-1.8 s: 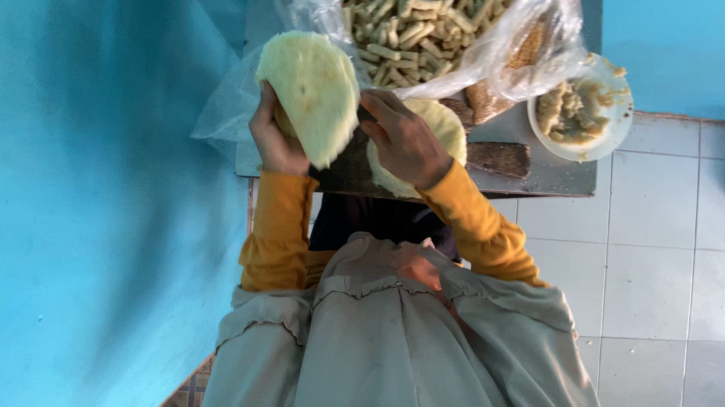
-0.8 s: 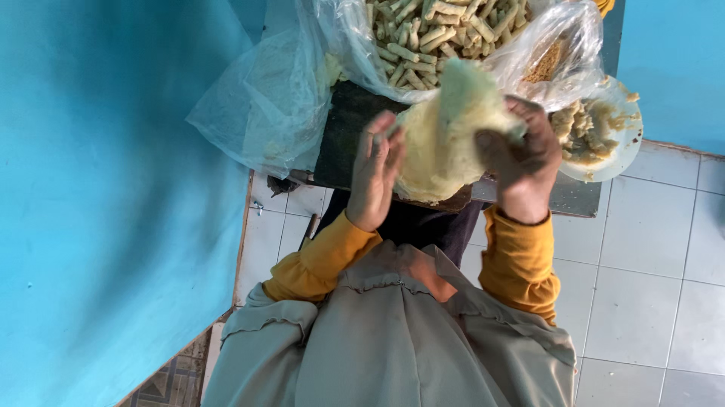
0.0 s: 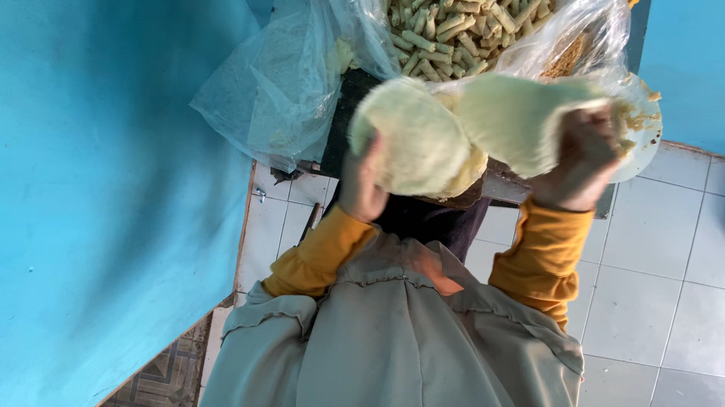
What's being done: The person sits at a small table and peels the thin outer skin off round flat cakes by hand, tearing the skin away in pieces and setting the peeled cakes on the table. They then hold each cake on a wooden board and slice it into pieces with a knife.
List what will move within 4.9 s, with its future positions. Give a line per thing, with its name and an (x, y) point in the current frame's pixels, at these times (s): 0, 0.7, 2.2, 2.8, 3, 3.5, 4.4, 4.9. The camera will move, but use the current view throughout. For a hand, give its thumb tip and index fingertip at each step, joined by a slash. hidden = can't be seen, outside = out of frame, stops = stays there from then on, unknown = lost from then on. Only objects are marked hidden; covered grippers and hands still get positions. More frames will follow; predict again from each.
stack of round pale wrappers: (410, 138) (338, 104) stops
left hand: (395, 157)/(391, 123) (373, 110)/(379, 87) (439, 171)/(443, 164) (447, 171)/(442, 166) (450, 179)/(448, 172) (436, 168)/(440, 160) (423, 167)/(427, 161) (406, 167)/(419, 167)
right hand: (578, 119)/(582, 91) (525, 127)/(525, 105) (473, 165)/(477, 159) (470, 170)/(478, 161) (465, 184)/(477, 172) (464, 175)/(474, 163) (482, 166)/(487, 156) (493, 157)/(498, 157)

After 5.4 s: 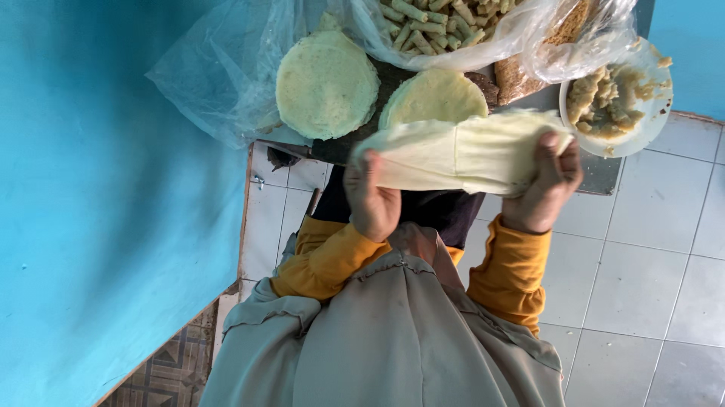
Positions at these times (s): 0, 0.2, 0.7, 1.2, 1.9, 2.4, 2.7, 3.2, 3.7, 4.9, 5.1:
stack of round pale wrappers: (326, 86) (326, 86) (326, 86) (326, 86) (326, 86) (326, 86) (326, 86) (326, 86) (340, 92) (499, 122) (499, 120)
thin round wrapper sheet: (510, 151) (553, 144) (429, 126) (440, 125) (443, 91) (443, 91) hidden hidden hidden hidden hidden
thin round wrapper sheet: (406, 156) (347, 166) (361, 158) (382, 118) (426, 149) (457, 55) (439, 110) (433, 120) (414, 121) stops
empty clear plastic bag: (223, 75) (223, 75) (223, 75) (223, 75) (223, 75) (223, 75) (223, 75) (223, 75) (223, 75) (260, 62) (252, 72)
left hand: (371, 160)/(376, 151) (289, 149)/(307, 142) (393, 115)/(387, 107) (406, 112)/(397, 90) (423, 133)/(426, 124) (417, 100)/(427, 95) (403, 141)/(412, 138) (370, 119)/(370, 107) (359, 53)/(332, 14) (344, 32)/(327, 13) (320, 38)/(293, 18)
right hand: (548, 137)/(547, 133) (607, 129)/(604, 117) (467, 105)/(467, 97) (483, 110)/(489, 96) (451, 152)/(460, 131) (502, 117)/(506, 101) (478, 144)/(467, 135) (424, 153)/(426, 112) (417, 153)/(418, 114) (522, 135)/(539, 109) (515, 136)/(534, 108)

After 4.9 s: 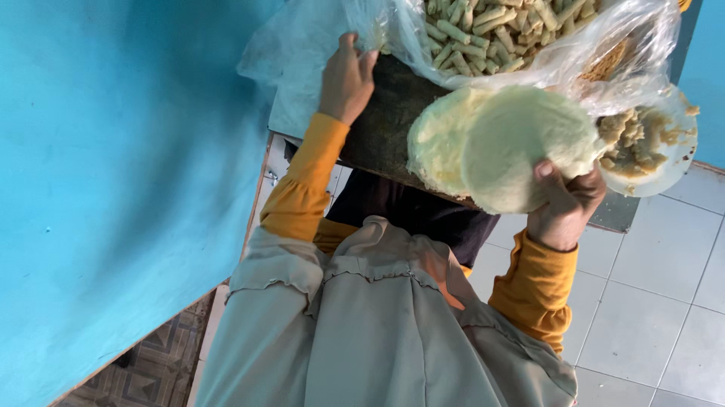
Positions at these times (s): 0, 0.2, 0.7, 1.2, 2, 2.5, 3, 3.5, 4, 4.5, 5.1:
stack of round pale wrappers: (529, 148) (530, 147) (518, 157) (484, 149) (462, 149) (453, 165) (466, 170) (452, 166) (449, 175) (443, 174) (449, 171)
thin round wrapper sheet: hidden hidden hidden hidden hidden hidden hidden hidden (490, 189) (497, 177) (513, 171)
empty clear plastic bag: (297, 62) (288, 70) (294, 62) (301, 77) stops
left hand: (380, 43)/(366, 23) (356, 46)/(333, 24) (346, 66)/(320, 41) (444, 133)/(453, 137) (451, 160)/(457, 155) (443, 167)/(441, 151) (445, 180)/(442, 151) (439, 165)/(447, 156) (436, 169)/(445, 159) (426, 163)/(434, 153) (429, 163)/(435, 162)
right hand: (544, 164)/(563, 141) (537, 164)/(558, 139) (541, 158)/(562, 132) (495, 128)/(511, 110) (483, 161)/(484, 156) (486, 159)/(483, 154) (493, 166)/(499, 164) (476, 158)/(487, 138) (478, 158)/(487, 155) (512, 145)/(518, 140) (481, 176)/(501, 155)

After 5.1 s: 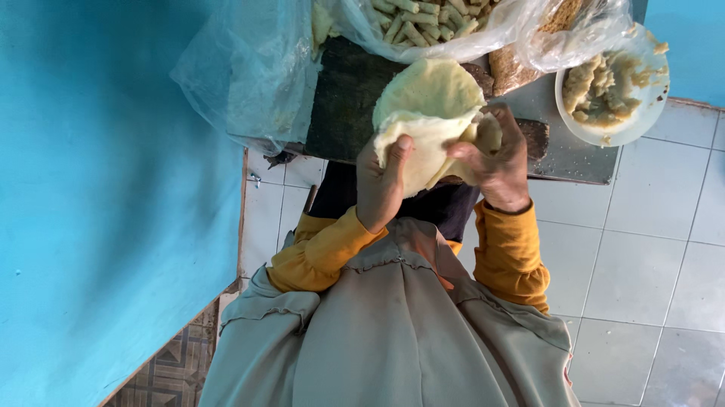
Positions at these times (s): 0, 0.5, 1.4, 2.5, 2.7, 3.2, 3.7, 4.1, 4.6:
stack of round pale wrappers: (417, 149) (329, 141) (396, 163) (412, 175) (435, 154) (440, 134) (436, 130) (434, 137) (439, 146)
thin round wrapper sheet: (476, 141) (524, 137) (423, 113) (412, 91) stops
left hand: (403, 143)/(410, 141) (295, 143)/(294, 127) (403, 168)/(399, 146) (382, 146)/(397, 138) (397, 140)/(393, 163) (399, 143)/(411, 140) (414, 152)/(417, 163) (436, 158)/(413, 161) (430, 166)/(419, 154)
right hand: (458, 148)/(475, 124) (554, 103)/(558, 102) (471, 129)/(496, 95) (444, 158)/(437, 129) (468, 121)/(469, 103) (475, 110)/(495, 83) (449, 160)/(452, 158) (461, 161)/(453, 155) (484, 144)/(489, 143)

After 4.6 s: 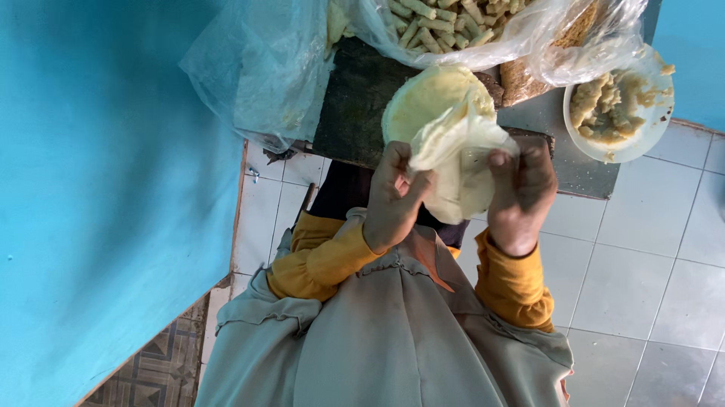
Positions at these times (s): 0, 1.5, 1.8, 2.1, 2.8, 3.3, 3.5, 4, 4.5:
stack of round pale wrappers: (444, 153) (380, 199) (404, 175) (398, 189) (437, 179) (447, 177) (440, 178) (444, 190) (423, 170)
thin round wrapper sheet: (480, 170) (444, 118) (442, 120) (438, 111) stops
thin round wrapper sheet: hidden hidden hidden hidden hidden hidden hidden (486, 180) (476, 168)
left hand: (433, 172)/(423, 159) (387, 168)/(396, 149) (420, 175)/(415, 155) (399, 160)/(405, 147) (424, 169)/(427, 179) (438, 173)/(442, 176) (441, 195)/(436, 171) (437, 194)/(432, 186) (410, 174)/(420, 172)
right hand: (488, 153)/(493, 153) (475, 96)/(470, 91) (479, 116)/(483, 102) (500, 123)/(521, 99) (469, 142)/(478, 126) (468, 183)/(470, 176) (461, 191)/(465, 181) (476, 182)/(478, 166) (470, 176)/(477, 163)

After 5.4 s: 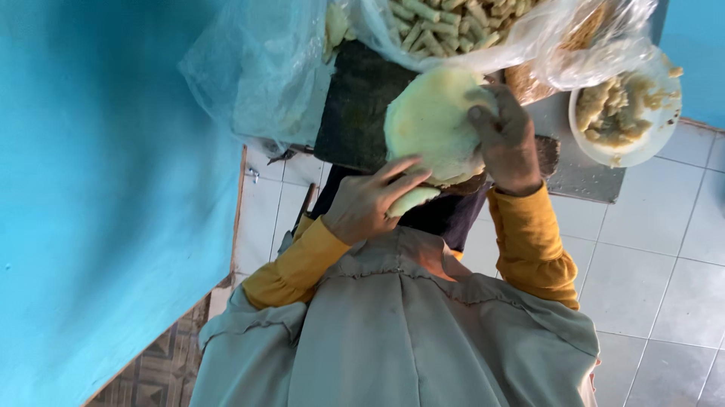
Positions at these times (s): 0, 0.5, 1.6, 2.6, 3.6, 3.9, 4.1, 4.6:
stack of round pale wrappers: (412, 200) (414, 196) (462, 174) (457, 162) (452, 187) (449, 172) (458, 169) (343, 95)
thin round wrapper sheet: hidden hidden hidden hidden (481, 186) (481, 192) (489, 182) (572, 178)
left hand: (402, 206)/(427, 174) (416, 195)/(424, 171) (435, 171)/(449, 162) (462, 184)/(468, 180) (450, 178)/(451, 150) (435, 173)/(450, 168) (428, 178)/(441, 184) (323, 86)/(297, 57)
right hand: (473, 116)/(471, 102) (487, 134)/(521, 94) (495, 162)/(488, 143) (495, 182)/(488, 177) (494, 183)/(496, 166) (505, 176)/(512, 167) (513, 178)/(506, 161) (599, 160)/(599, 135)

